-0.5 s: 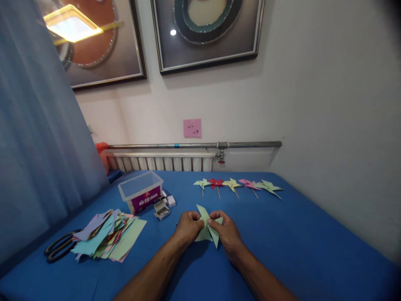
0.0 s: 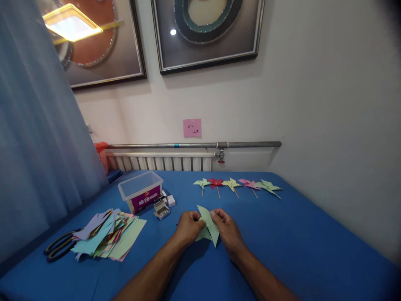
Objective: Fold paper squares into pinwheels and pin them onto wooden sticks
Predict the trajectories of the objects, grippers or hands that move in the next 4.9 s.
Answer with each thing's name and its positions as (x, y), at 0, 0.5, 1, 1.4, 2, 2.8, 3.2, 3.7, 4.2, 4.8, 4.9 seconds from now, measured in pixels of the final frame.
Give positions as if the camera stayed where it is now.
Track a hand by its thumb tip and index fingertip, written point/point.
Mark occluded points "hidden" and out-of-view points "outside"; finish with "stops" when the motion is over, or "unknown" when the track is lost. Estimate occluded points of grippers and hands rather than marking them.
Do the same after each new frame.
left hand: (204, 223)/(200, 224) (204, 223)/(202, 224) (205, 223)/(201, 224) (203, 225)/(201, 225) (205, 224)/(202, 224) (208, 219)/(200, 222) (203, 216)/(196, 216) (205, 215)/(197, 217) stops
right hand: (209, 211)/(209, 216) (207, 218)/(211, 216) (208, 217)/(209, 215) (207, 214)/(209, 217) (207, 221)/(208, 216) (207, 219)/(210, 215) (206, 216)/(207, 214) stops

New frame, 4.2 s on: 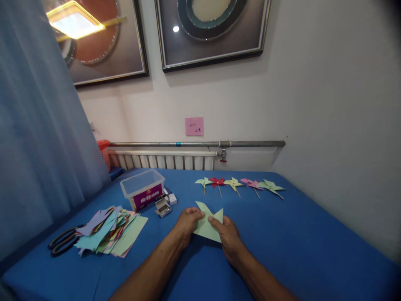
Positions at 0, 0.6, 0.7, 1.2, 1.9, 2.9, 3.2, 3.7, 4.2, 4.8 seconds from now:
light green paper pinwheel: (209, 222) (209, 222) (209, 222) (208, 224) (207, 221) (202, 217) (205, 221) (206, 221) (206, 221) (204, 217)
right hand: (207, 214)/(206, 217) (207, 215)/(206, 217) (207, 214)/(206, 217) (205, 215)/(205, 218) (212, 210)/(210, 215) (208, 216)/(207, 222) (207, 217)/(208, 223) (208, 216)/(211, 223) (207, 220)/(209, 226) (207, 212)/(208, 215)

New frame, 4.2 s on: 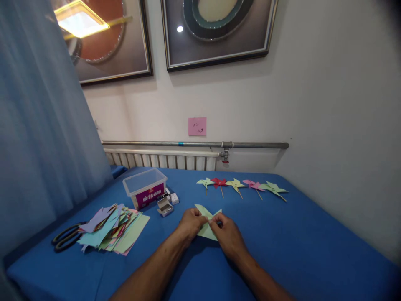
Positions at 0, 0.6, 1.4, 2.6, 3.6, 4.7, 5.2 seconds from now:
light green paper pinwheel: (208, 222) (206, 217) (208, 220) (202, 209) (206, 211) (209, 218) (210, 217)
left hand: (208, 219)/(202, 219) (206, 213)/(202, 214) (210, 215)/(202, 218) (202, 210)/(197, 211) (206, 213)/(203, 212) (210, 217)/(204, 216) (208, 216)/(203, 218)
right hand: (209, 220)/(211, 226) (210, 212)/(210, 215) (208, 216)/(211, 219) (204, 222)/(203, 225) (208, 218)/(210, 227) (207, 216)/(207, 216) (210, 216)/(207, 216)

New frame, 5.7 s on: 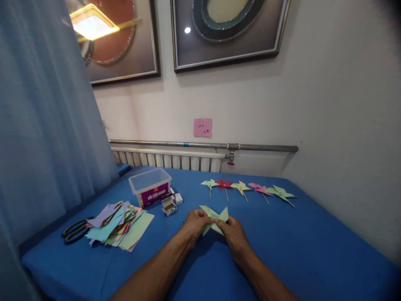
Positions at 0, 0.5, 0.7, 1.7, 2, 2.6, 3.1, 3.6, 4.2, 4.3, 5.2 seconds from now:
light green paper pinwheel: (214, 220) (219, 217) (221, 216) (218, 218) (218, 217) (218, 218) stops
left hand: (215, 220)/(208, 220) (168, 200)/(171, 202) (177, 216)/(180, 217) (183, 222)/(186, 223) (208, 217)/(208, 220) (211, 219)/(212, 221) (211, 221)/(211, 222) (212, 217)/(208, 206) (214, 218)/(208, 202) (214, 218)/(208, 203) (214, 219)/(209, 206)
right hand: (213, 217)/(212, 217) (218, 215)/(217, 216) (221, 214)/(219, 215) (217, 216)/(216, 217) (219, 215)/(217, 217) (214, 214)/(211, 215) (213, 215)/(211, 217) stops

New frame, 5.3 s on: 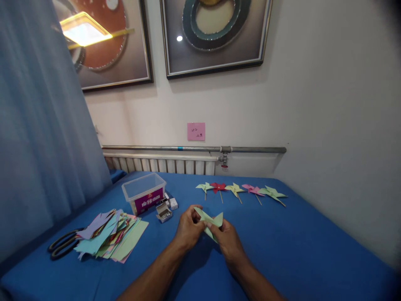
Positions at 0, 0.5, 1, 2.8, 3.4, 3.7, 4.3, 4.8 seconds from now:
light green paper pinwheel: (210, 223) (210, 223) (209, 225) (207, 227) (211, 223) (214, 220) stops
thin wooden stick: hidden hidden hidden hidden (187, 204) (195, 209) (198, 211) (203, 222)
left hand: (208, 222)/(203, 209) (209, 223)/(203, 211) (206, 221)/(202, 214) (147, 179)/(145, 182) (181, 206)/(183, 210) (187, 211)/(188, 215) (192, 214)/(194, 220) (199, 223)/(201, 228)
right hand: (206, 219)/(207, 220) (206, 221)/(207, 221) (208, 222)/(208, 221) (208, 226)/(205, 222) (210, 222)/(210, 219) (212, 219)/(213, 217) stops

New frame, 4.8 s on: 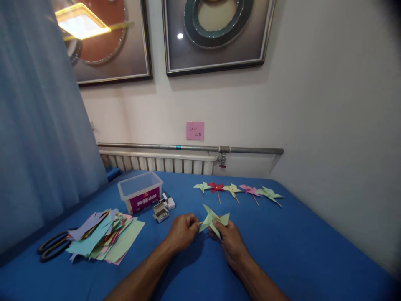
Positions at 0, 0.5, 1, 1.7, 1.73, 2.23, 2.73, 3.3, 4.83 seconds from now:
light green paper pinwheel: (214, 221) (214, 221) (215, 221) (216, 219) (216, 219) (223, 215) (222, 215) (215, 206) (189, 184)
thin wooden stick: (200, 222) (201, 223) (202, 224) (203, 224) (203, 224) (204, 222) (204, 223) (198, 217) (188, 189)
small metal pin: hidden hidden hidden hidden hidden hidden hidden (214, 205) (189, 184)
left hand: (197, 224)/(199, 229) (199, 224)/(199, 230) (198, 225)/(199, 230) (201, 226)/(201, 231) (201, 226)/(202, 231) (193, 225)/(198, 227) (192, 225)/(196, 228) (189, 222)/(193, 225) (192, 197)/(192, 198)
right hand: (211, 218)/(214, 217) (210, 219)/(214, 217) (211, 218)/(214, 217) (213, 217)/(215, 216) (214, 217)/(215, 216) (222, 214)/(223, 213) (222, 214)/(223, 213) (227, 207)/(227, 211) (200, 230)/(200, 237)

